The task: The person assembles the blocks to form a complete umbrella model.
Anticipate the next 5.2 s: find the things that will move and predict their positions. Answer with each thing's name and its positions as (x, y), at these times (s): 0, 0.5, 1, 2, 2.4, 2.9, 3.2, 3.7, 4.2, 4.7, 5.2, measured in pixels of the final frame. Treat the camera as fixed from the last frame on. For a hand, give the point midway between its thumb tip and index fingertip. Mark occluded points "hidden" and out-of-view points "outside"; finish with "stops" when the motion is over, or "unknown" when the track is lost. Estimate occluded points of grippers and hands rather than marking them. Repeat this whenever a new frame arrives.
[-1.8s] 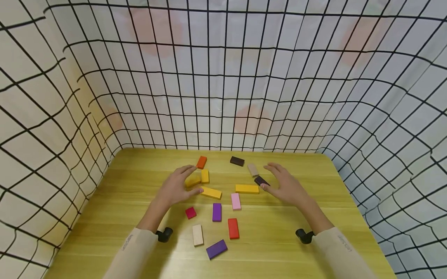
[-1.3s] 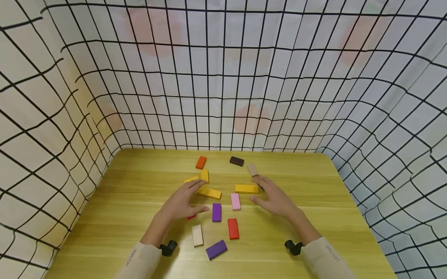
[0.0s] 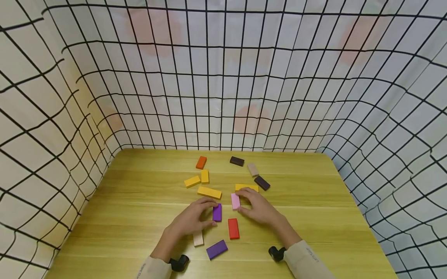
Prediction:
bright purple block: (217, 213) (217, 213) (217, 213) (219, 212) (226, 213) (230, 213) stops
left hand: (221, 213) (221, 212) (222, 212) (223, 211) (229, 212) (233, 212) (233, 212) (233, 212) (233, 212) (234, 206) (235, 205)

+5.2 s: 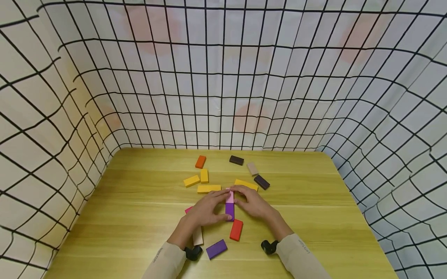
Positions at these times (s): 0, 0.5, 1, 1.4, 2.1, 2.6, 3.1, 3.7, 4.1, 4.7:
right hand: (235, 194) (236, 194) (240, 206) (241, 221) (238, 233) (235, 235) (234, 234) (233, 230) stops

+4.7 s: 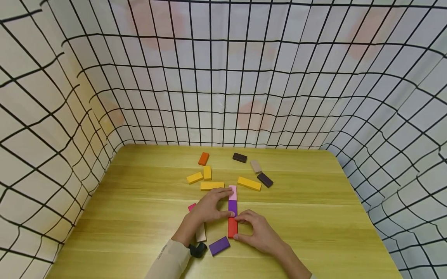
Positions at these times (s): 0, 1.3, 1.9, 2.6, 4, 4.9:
right hand: (236, 227) (240, 216) (247, 187) (246, 181) (241, 182) (241, 182)

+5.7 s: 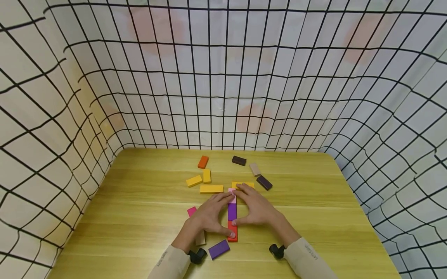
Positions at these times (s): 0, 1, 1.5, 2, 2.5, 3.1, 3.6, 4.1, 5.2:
long yellow block: (212, 189) (212, 189) (212, 189) (214, 189) (215, 187) (219, 183) stops
left hand: (238, 213) (238, 213) (230, 199) (215, 190) (216, 189) (220, 184) (222, 184) (223, 185) (234, 200)

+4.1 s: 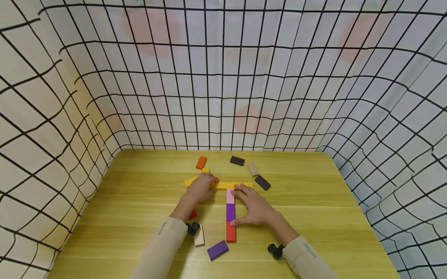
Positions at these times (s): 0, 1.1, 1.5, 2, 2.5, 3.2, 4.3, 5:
left hand: (221, 185) (233, 200) (237, 208) (239, 208) unknown
right hand: (233, 206) (234, 205) (235, 201) (235, 201) (241, 193) (264, 183) (257, 180) (258, 181)

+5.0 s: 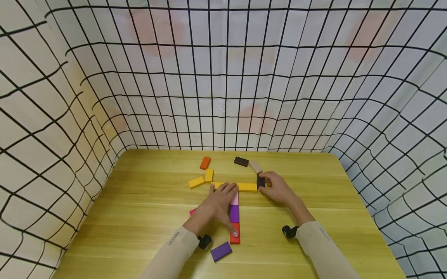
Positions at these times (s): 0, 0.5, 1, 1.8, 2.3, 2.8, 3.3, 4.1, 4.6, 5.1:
right hand: (262, 182) (262, 182) (262, 182) (263, 173) (257, 169) (253, 173) stops

